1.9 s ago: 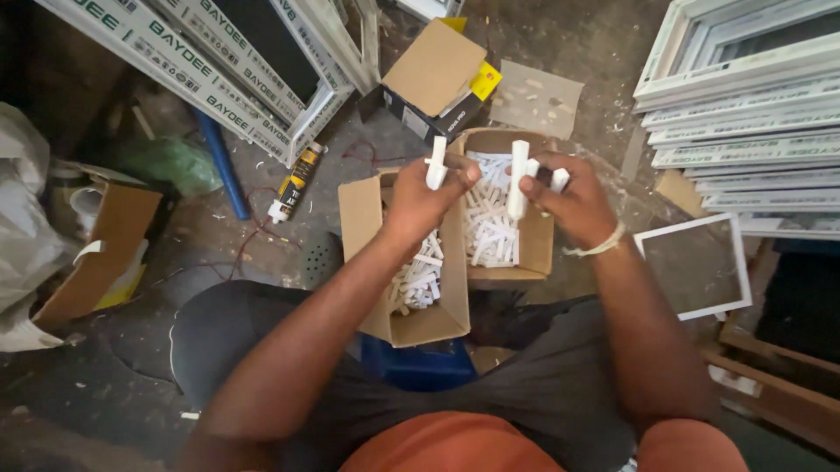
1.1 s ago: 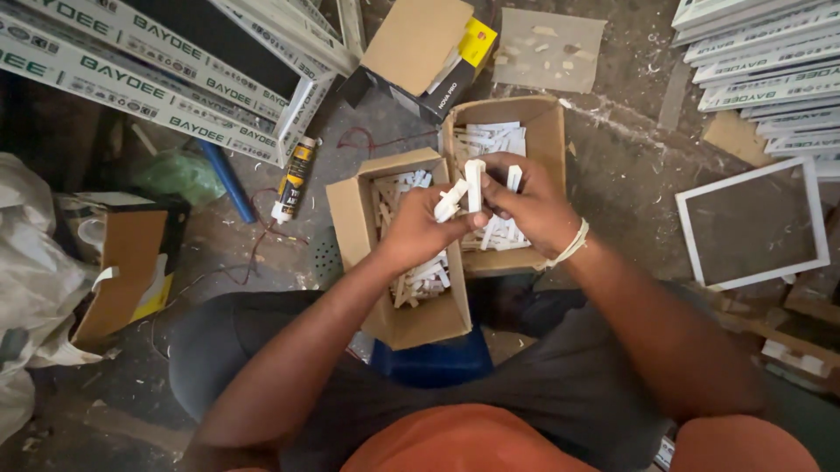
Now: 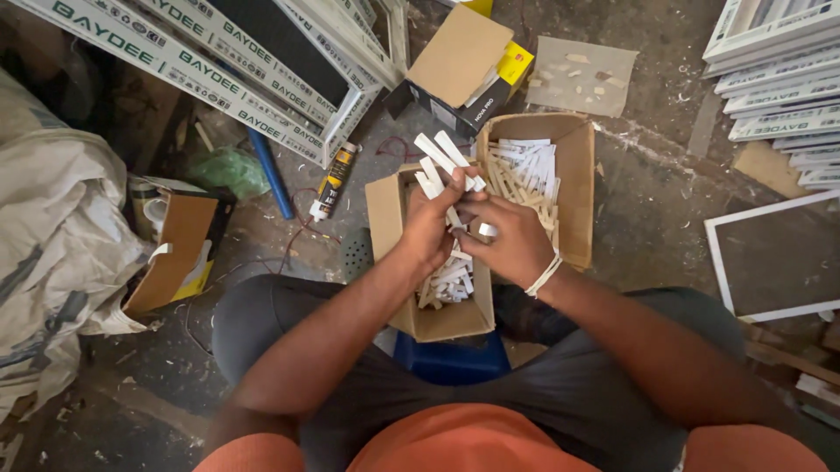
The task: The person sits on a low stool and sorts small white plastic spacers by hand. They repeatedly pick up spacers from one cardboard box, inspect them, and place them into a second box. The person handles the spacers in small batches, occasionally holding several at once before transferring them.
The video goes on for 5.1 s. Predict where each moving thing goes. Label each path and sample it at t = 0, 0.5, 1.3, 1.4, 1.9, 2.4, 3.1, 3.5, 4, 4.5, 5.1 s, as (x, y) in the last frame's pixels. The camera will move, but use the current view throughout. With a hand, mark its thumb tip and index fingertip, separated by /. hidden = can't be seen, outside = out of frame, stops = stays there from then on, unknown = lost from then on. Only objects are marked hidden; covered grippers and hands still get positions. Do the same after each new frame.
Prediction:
bunch of white plastic spacers: (441, 168) (431, 152) (462, 172) (462, 171) (471, 164) (489, 179) (508, 183) (510, 182) (519, 162) (511, 156) (508, 162)
white plastic spacer: (487, 231) (513, 222) (539, 193) (532, 193) (530, 188) (537, 194) (574, 166) (570, 162) (574, 139) (561, 147) (558, 151)
left hand: (457, 172)/(473, 172) (446, 154)/(464, 159) (480, 190)/(478, 176) (480, 189)/(478, 182) (482, 181)/(484, 169) (490, 197)/(489, 174) (499, 206)/(514, 173) (501, 201)/(508, 182) (512, 189)/(517, 176) (508, 186)/(509, 173) (489, 199)/(494, 174)
right hand: (459, 236)/(460, 207) (490, 245)/(500, 240) (500, 190)/(507, 178) (498, 192)/(503, 179) (498, 186)/(501, 175) (502, 194)/(505, 189) (528, 182)/(522, 154) (539, 159)/(523, 162) (548, 140)/(541, 143) (527, 146)/(529, 138) (525, 156)/(531, 148)

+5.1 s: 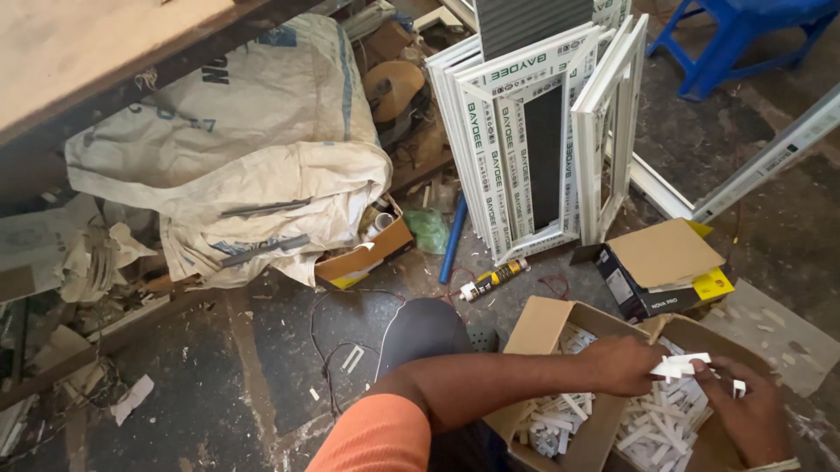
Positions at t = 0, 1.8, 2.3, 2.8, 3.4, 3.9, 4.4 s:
bunch of white plastic spacers: (680, 366) hidden (628, 309) (649, 310) (670, 314) (681, 328) (667, 320)
white plastic spacer: (738, 388) hidden hidden (740, 327) (697, 353) (715, 377) (787, 377)
left hand: (647, 384)/(661, 367) (610, 305)/(611, 296) (604, 322)/(612, 322) (652, 328)/(655, 331) (647, 339)/(670, 311) (666, 357)/(670, 337) (652, 329)/(665, 334)
right hand: (700, 371)/(706, 369) (717, 324)/(738, 307) (665, 303)/(669, 290) (722, 326)/(735, 304) (655, 332)/(671, 330) (702, 345)/(712, 336) (760, 344)/(758, 333)

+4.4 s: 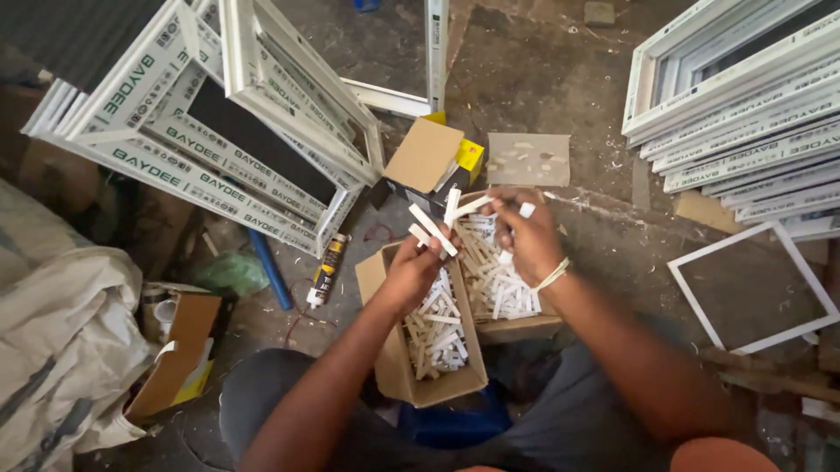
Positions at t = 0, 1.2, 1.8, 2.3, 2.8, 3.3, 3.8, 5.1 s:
bunch of white plastic spacers: (440, 226) (433, 234) (446, 233) (466, 219) (470, 219) (456, 227) stops
white plastic spacer: (526, 210) (508, 229) (491, 242) (510, 210) (511, 205) (500, 213) (508, 219) (491, 225)
left hand: (437, 239)/(449, 234) (448, 241)/(453, 234) (456, 252)/(453, 243) (468, 245)/(476, 226) (467, 247)/(473, 216) (453, 250)/(444, 203) (467, 250)/(464, 225) (454, 251)/(447, 216)
right hand: (499, 199)/(494, 191) (483, 214)/(482, 208) (463, 232)/(470, 213) (484, 217)/(480, 197) (485, 211)/(480, 192) (464, 218)/(472, 203) (471, 221)/(470, 204) (464, 219)/(464, 215)

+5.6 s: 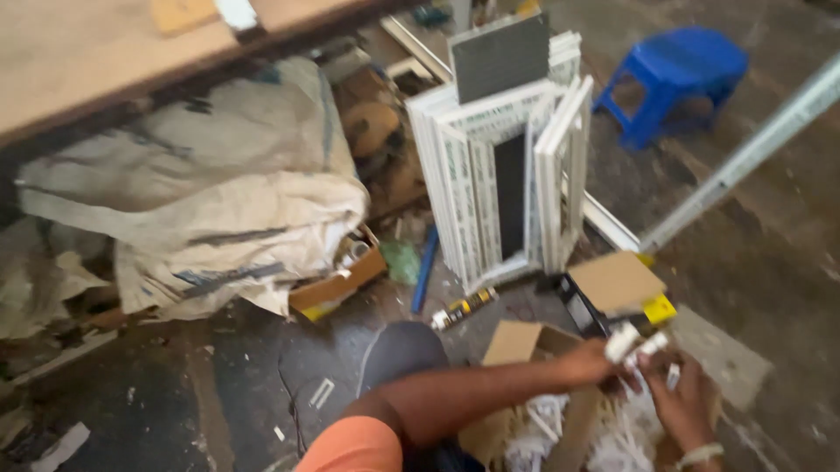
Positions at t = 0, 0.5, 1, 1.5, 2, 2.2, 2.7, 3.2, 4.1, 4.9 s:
bunch of white plastic spacers: (630, 345) (630, 363) (638, 377) (623, 379) (621, 378) (619, 369) (619, 353) (635, 379) (637, 391) (616, 361)
white plastic spacer: (673, 375) (716, 371) (695, 373) (742, 379) (664, 365) (675, 382) (671, 374) (660, 368) hidden hidden
left hand: (634, 367)/(646, 361) (630, 382)/(631, 376) (630, 400)/(630, 383) (648, 414)/(616, 403) (630, 392)/(635, 387) (631, 386)/(640, 383) (628, 372)/(642, 361) (615, 393)/(642, 370) (630, 411)/(662, 389) (633, 393)/(615, 369)
right hand: (647, 359)/(667, 349) (672, 377)/(666, 361) (656, 372)/(662, 375) (727, 380)/(709, 368) (666, 380)/(640, 361) (707, 384)/(698, 363) (673, 380)/(690, 375) (659, 383)/(669, 370) (654, 393)/(662, 385) (627, 392)/(632, 384)

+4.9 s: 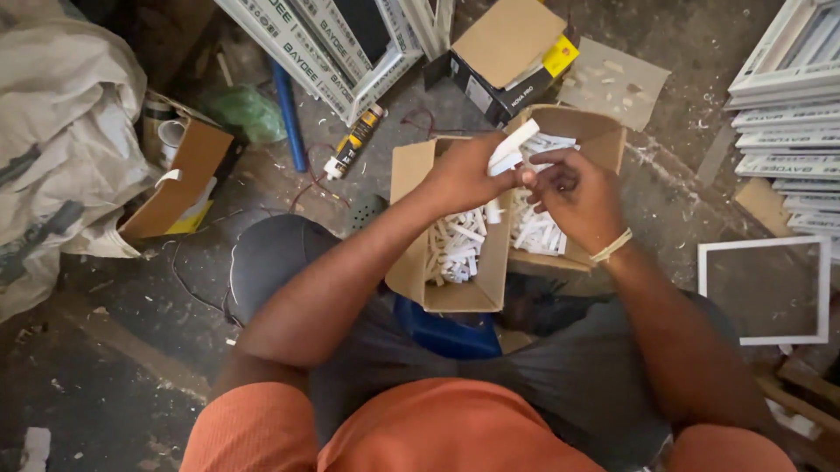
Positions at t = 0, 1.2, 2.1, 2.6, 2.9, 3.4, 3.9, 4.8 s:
left hand: (534, 179)/(512, 154) (487, 166)/(500, 115) (510, 167)/(508, 95) (508, 170)/(507, 97) (497, 152)/(501, 105) (512, 167)/(509, 98) (508, 162)/(503, 93) (545, 127)/(542, 121)
right hand: (529, 176)/(533, 164) (561, 136)/(566, 128) (561, 137)/(565, 130) (559, 135)/(563, 130) (579, 125)/(604, 131) (537, 211)/(532, 161) (526, 196)/(521, 173) (541, 126)/(534, 103)

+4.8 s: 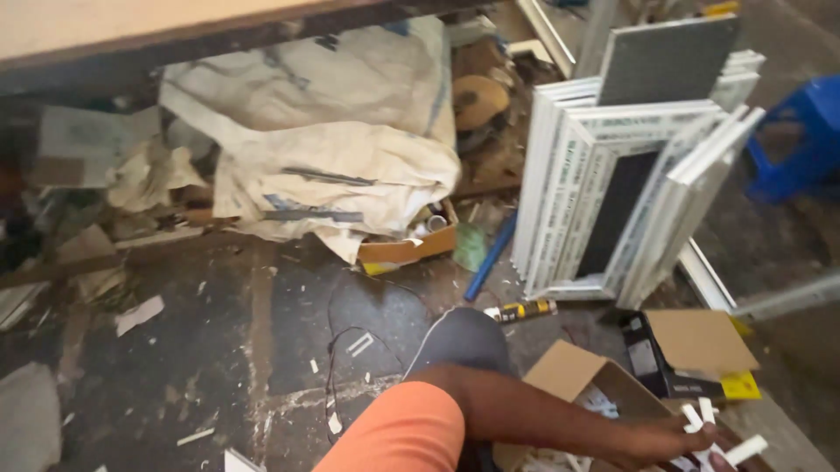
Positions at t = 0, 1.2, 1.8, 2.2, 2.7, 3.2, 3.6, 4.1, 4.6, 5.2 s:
bunch of white plastic spacers: (700, 417) (673, 380) (667, 411) (674, 426) (691, 432) (691, 433) (688, 424) (698, 452) (701, 446) (697, 431)
left hand: (722, 428)/(712, 424) (671, 348)/(701, 369) (691, 402)/(691, 425) (695, 431)/(710, 435) (692, 396)/(721, 429) (693, 421)/(710, 431) (693, 402)/(714, 423) (707, 463)/(727, 464) (712, 439)/(723, 470) (706, 447)/(716, 452)
right hand: (710, 427)/(710, 405) outside outside outside/(762, 460) (682, 468)/(702, 470) (685, 465)/(701, 463) outside outside outside outside/(750, 467)

